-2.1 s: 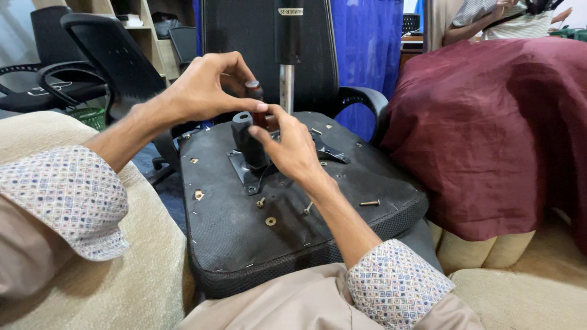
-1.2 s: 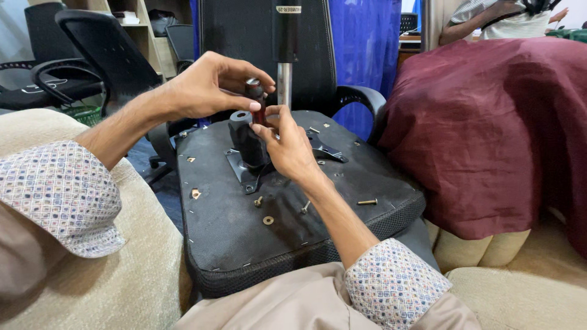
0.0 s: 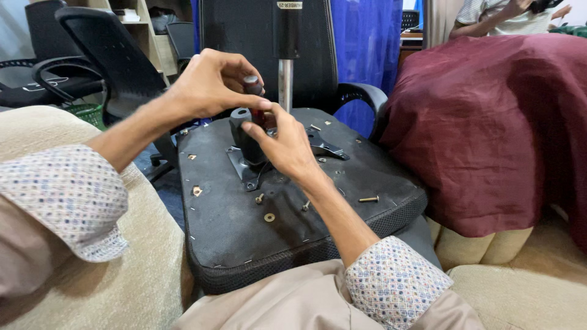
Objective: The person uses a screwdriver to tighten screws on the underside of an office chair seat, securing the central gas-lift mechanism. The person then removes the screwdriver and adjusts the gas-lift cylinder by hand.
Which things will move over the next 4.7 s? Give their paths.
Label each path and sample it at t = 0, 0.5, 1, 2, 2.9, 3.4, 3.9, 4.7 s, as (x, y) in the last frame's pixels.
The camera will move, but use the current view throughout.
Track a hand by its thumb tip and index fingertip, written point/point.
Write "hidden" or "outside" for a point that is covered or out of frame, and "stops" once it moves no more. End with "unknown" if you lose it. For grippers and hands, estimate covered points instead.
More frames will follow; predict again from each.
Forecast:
left hand: (262, 104)/(256, 85) (263, 105)/(267, 77) (263, 107)/(261, 76) (268, 110)/(262, 81) (264, 107)/(275, 80) (264, 107)/(274, 70) (264, 111)/(275, 80) (262, 110)/(254, 83)
right hand: (249, 126)/(260, 109) (258, 119)/(267, 108) (256, 127)/(266, 114) (254, 128)/(265, 122) (258, 126)/(266, 110) (254, 128)/(268, 109) (252, 126)/(264, 114) (254, 130)/(264, 119)

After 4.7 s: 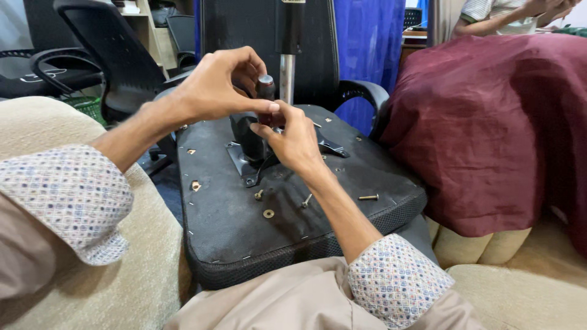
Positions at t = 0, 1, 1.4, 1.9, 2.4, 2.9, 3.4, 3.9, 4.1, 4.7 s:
left hand: (266, 109)/(258, 81) (267, 109)/(257, 85) (270, 104)/(274, 85) (267, 104)/(277, 79) (265, 107)/(275, 77) (266, 105)/(277, 78) (267, 103)/(279, 80) (270, 104)/(281, 84) (268, 107)/(263, 90) (267, 105)/(274, 80)
right hand: (256, 128)/(267, 117) (251, 126)/(263, 117) (253, 120)/(265, 103) (258, 118)/(266, 102) (257, 117)/(268, 99) (256, 116)/(264, 102) (255, 117)/(264, 104) (256, 119)/(264, 109) stops

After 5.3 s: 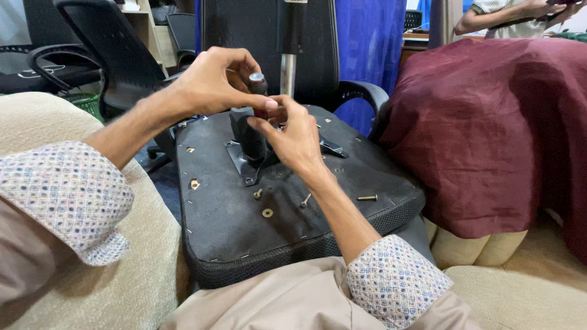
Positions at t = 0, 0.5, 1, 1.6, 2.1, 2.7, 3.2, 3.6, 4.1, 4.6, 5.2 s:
red and black screwdriver: (260, 105) (257, 105) (262, 102) (261, 103) (262, 105) (253, 94) (271, 88) (273, 97) (262, 104) (259, 103) (257, 104)
left hand: (264, 105)/(254, 81) (268, 103)/(264, 88) (266, 103)/(263, 82) (264, 106)/(251, 83) (265, 106)/(257, 83) (272, 94)/(243, 103) (275, 102)/(265, 96) (276, 111)/(278, 97) (262, 122)/(262, 105) (263, 122)/(262, 106) (259, 116)/(262, 106)
right hand: (254, 122)/(268, 107) (255, 120)/(261, 109) (258, 118)/(263, 104) (254, 122)/(260, 114) (257, 122)/(264, 103) (241, 96)/(256, 70) (257, 87)/(264, 62) (269, 85)/(270, 59) (255, 91)/(263, 63) (255, 89)/(248, 60) (251, 95)/(248, 62)

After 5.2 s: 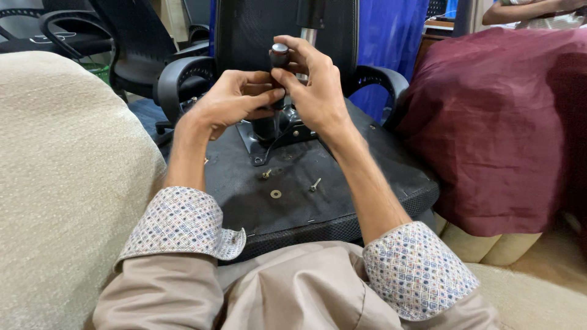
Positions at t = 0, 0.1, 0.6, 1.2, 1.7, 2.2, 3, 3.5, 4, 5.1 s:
red and black screwdriver: (278, 80) (278, 79) (276, 77) (273, 74) (271, 75) (280, 71) (290, 70) (286, 70) (287, 69) (291, 72)
left hand: (280, 93)/(283, 83) (282, 95)/(282, 85) (283, 96)/(281, 84) (283, 94)/(280, 87) (279, 94)/(276, 86) (283, 92)/(278, 88) (288, 91)/(285, 78) (287, 94)/(284, 87) (290, 91)/(285, 87) (293, 97)/(284, 91)
right hand: (274, 69)/(274, 33) (275, 69)/(275, 34) (275, 70)/(275, 35) (271, 71)/(279, 40) (261, 80)/(274, 42) (268, 71)/(284, 39) (287, 69)/(298, 40) (282, 76)/(294, 41) stops

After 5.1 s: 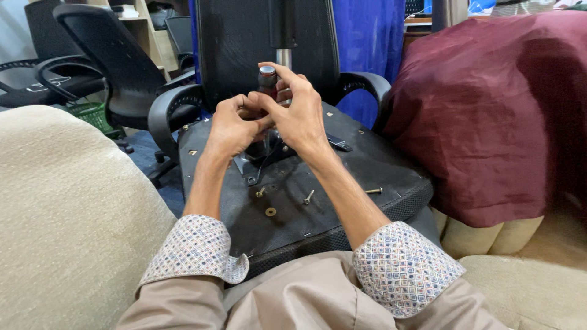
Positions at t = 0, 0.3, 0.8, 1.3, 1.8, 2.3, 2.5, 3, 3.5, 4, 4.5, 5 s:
right hand: (255, 98)/(266, 64) (263, 88)/(275, 53) (271, 86)/(278, 58) (271, 88)/(280, 63) (264, 96)/(274, 66) (259, 98)/(270, 69) (269, 88)/(276, 58) (269, 92)/(276, 66) (266, 93)/(277, 67) (269, 97)/(281, 69) (262, 98)/(275, 67) (260, 98)/(273, 66)

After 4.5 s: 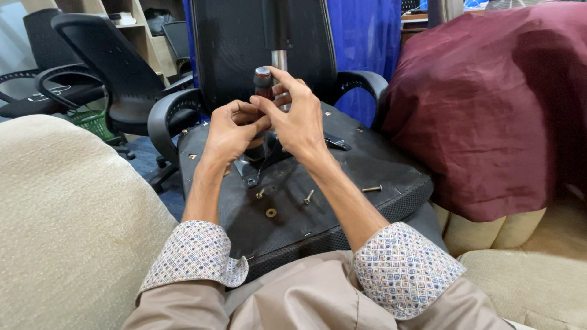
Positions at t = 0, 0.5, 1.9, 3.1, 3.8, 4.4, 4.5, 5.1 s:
right hand: (256, 101)/(268, 70) (253, 101)/(265, 69) (249, 104)/(264, 72) (258, 99)/(267, 68) (268, 92)/(275, 59) (267, 88)/(275, 56) (261, 92)/(272, 62) (261, 94)/(273, 73)

